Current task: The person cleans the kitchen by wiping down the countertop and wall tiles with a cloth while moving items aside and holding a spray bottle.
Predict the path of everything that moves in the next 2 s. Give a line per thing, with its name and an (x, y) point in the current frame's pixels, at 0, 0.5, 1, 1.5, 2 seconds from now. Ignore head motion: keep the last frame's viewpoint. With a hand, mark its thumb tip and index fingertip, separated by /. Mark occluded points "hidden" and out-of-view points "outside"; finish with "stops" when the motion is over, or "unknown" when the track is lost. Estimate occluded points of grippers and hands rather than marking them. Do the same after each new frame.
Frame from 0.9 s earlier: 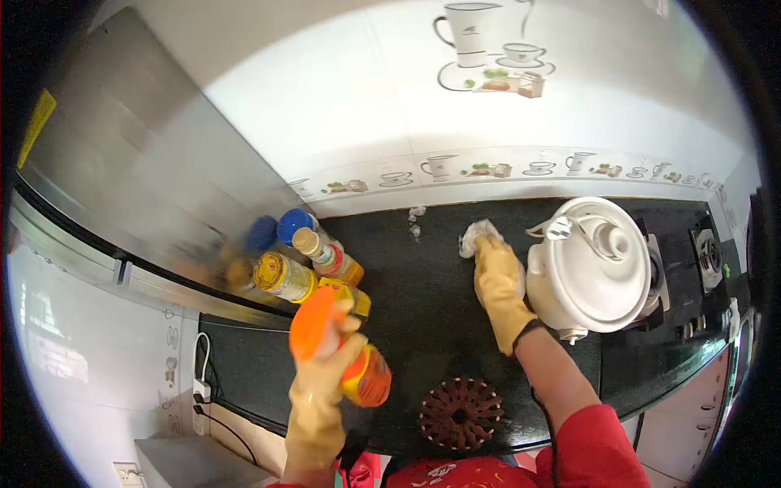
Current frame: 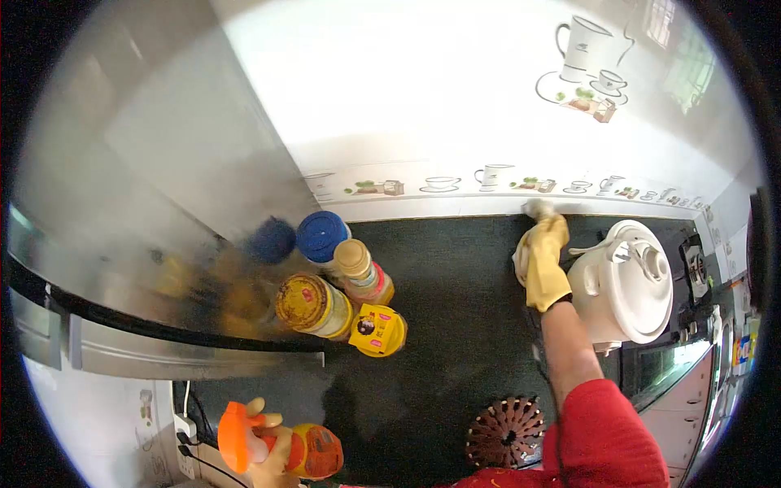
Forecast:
orange spray bottle: (288, 448) (281, 439) (319, 443) (303, 456) (300, 449)
white cleaning cloth: (535, 226) (444, 224) (403, 218) (508, 222) (429, 229)
left hand: (281, 433)/(248, 403) (262, 424)/(224, 393) (289, 422)/(251, 396) (276, 440)/(238, 412) (272, 438)/(235, 408)
right hand: (534, 211)/(529, 209) (431, 202)/(433, 200) (382, 230)/(372, 221) (493, 224)/(489, 215) (363, 230)/(357, 224)

